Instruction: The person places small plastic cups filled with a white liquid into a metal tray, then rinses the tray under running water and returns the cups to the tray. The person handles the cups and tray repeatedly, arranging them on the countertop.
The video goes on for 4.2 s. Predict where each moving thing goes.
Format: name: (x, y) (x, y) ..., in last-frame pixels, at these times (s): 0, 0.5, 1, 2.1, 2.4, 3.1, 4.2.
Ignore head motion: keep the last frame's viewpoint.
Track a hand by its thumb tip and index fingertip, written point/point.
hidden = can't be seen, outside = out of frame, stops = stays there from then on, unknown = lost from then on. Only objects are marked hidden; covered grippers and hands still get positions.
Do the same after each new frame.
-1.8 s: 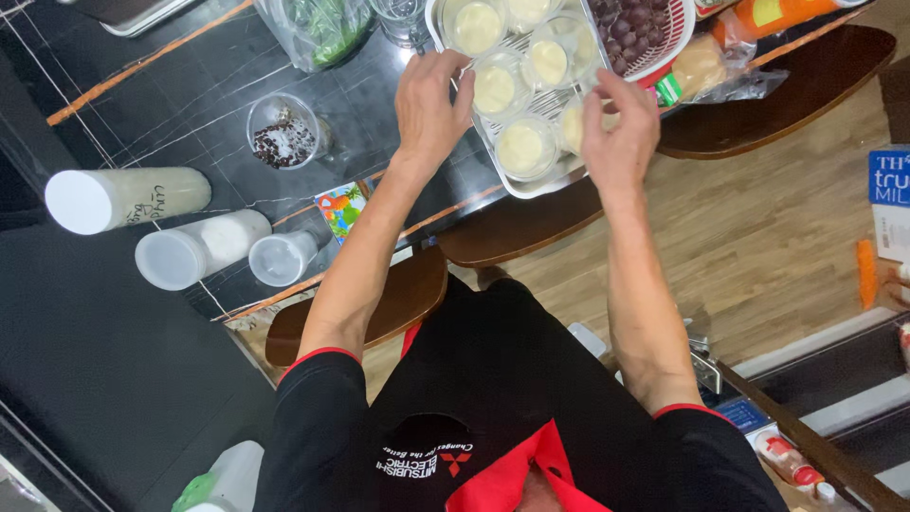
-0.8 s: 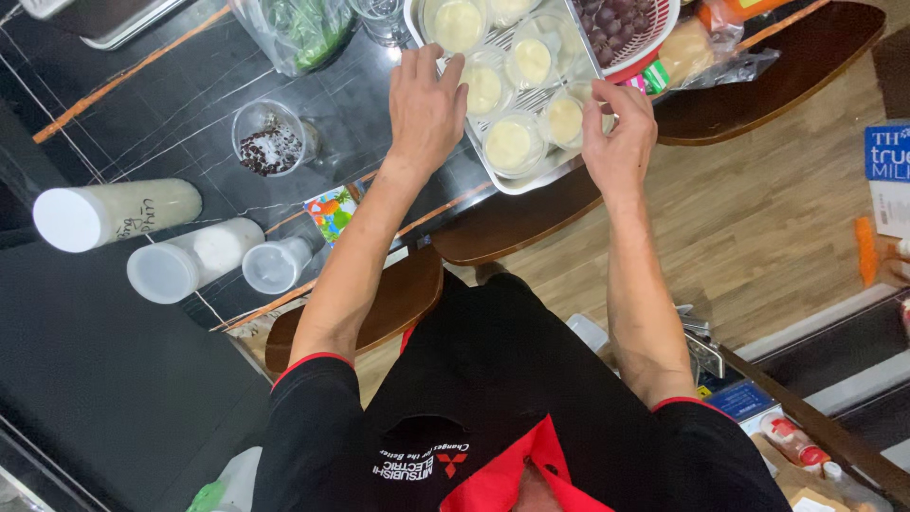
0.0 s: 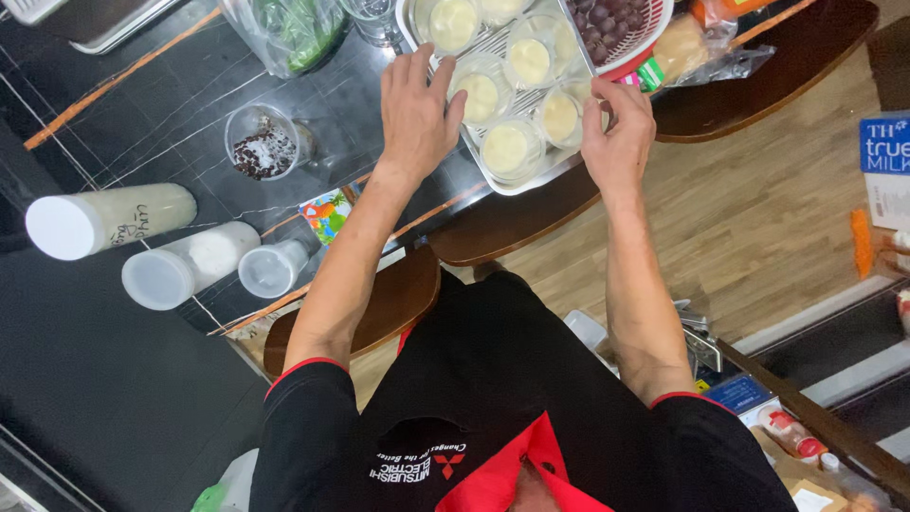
rectangular metal tray: (505, 74) (508, 72) (505, 70) (506, 65) (507, 70) (465, 176) (335, 382)
plastic cup of white liquid: (566, 115) (565, 116) (565, 116) (566, 118) (569, 120) (544, 197) (408, 329)
plastic cup of white liquid: (535, 54) (535, 54) (535, 54) (541, 60) (541, 62) (490, 169) (327, 388)
plastic cup of white liquid: (509, 149) (509, 149) (509, 149) (511, 151) (512, 153) (490, 258) (409, 415)
plastic cup of white liquid: (479, 92) (474, 85) (474, 85) (473, 87) (475, 96) (439, 209) (336, 417)
plastic cup of white liquid: (451, 21) (451, 21) (451, 21) (451, 25) (449, 35) (392, 160) (276, 426)
plastic cup of white liquid: (500, 4) (500, 4) (500, 4) outside outside (423, 113) (244, 414)
left hand: (462, 99)/(450, 58) (458, 98)/(444, 53) (421, 93)/(403, 64) outside outside (349, 96)/(360, 99) (230, 403)/(232, 388)
right hand: (589, 104)/(594, 85) (607, 119)/(611, 102) (627, 128)/(646, 110) (581, 151)/(574, 156) (586, 154)/(578, 160) (572, 231)/(566, 237) (448, 342)/(446, 346)

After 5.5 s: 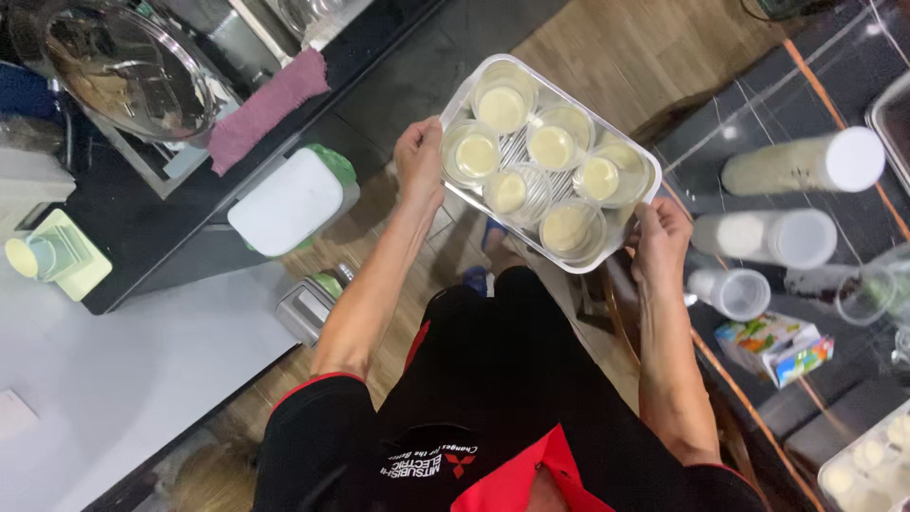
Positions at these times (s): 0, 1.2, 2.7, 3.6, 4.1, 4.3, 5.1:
rectangular metal tray: (540, 165) outside outside outside stops
plastic cup of white liquid: (607, 175) outside outside outside outside outside outside
plastic cup of white liquid: (557, 139) outside outside outside outside outside outside
plastic cup of white liquid: (572, 230) outside outside stops
plastic cup of white liquid: (513, 193) outside outside stops
plastic cup of white liquid: (472, 154) outside outside stops
plastic cup of white liquid: (503, 102) outside outside stops
left hand: (434, 124)/(443, 126) outside outside outside outside outside outside
right hand: (640, 207)/(638, 214) outside outside outside outside outside outside

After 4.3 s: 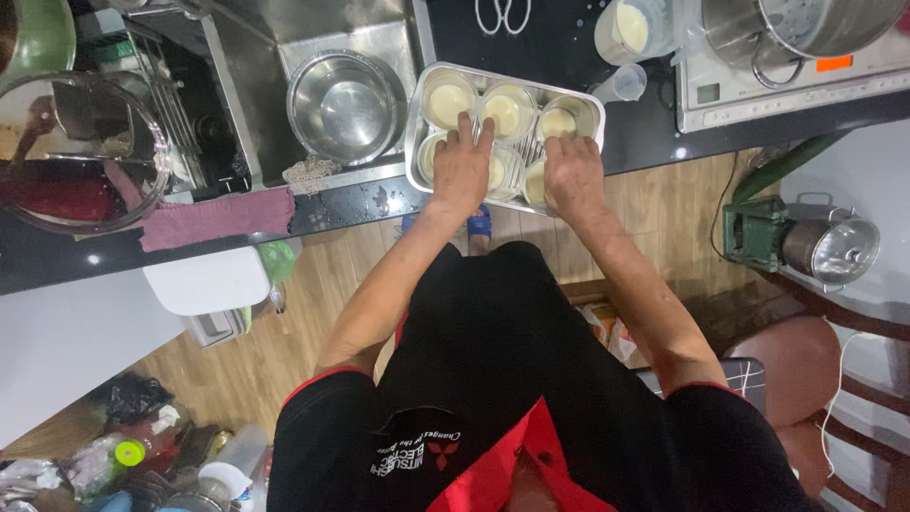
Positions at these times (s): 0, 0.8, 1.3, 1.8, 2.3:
left hand: (477, 164)/(487, 119) (477, 161)/(488, 118) (499, 180)/(500, 145) (463, 191)/(470, 161) (472, 202)/(476, 181)
right hand: (556, 164)/(551, 154) (556, 164)/(548, 157) (556, 164)/(549, 158) (530, 199)/(523, 170) (523, 199)/(516, 177)

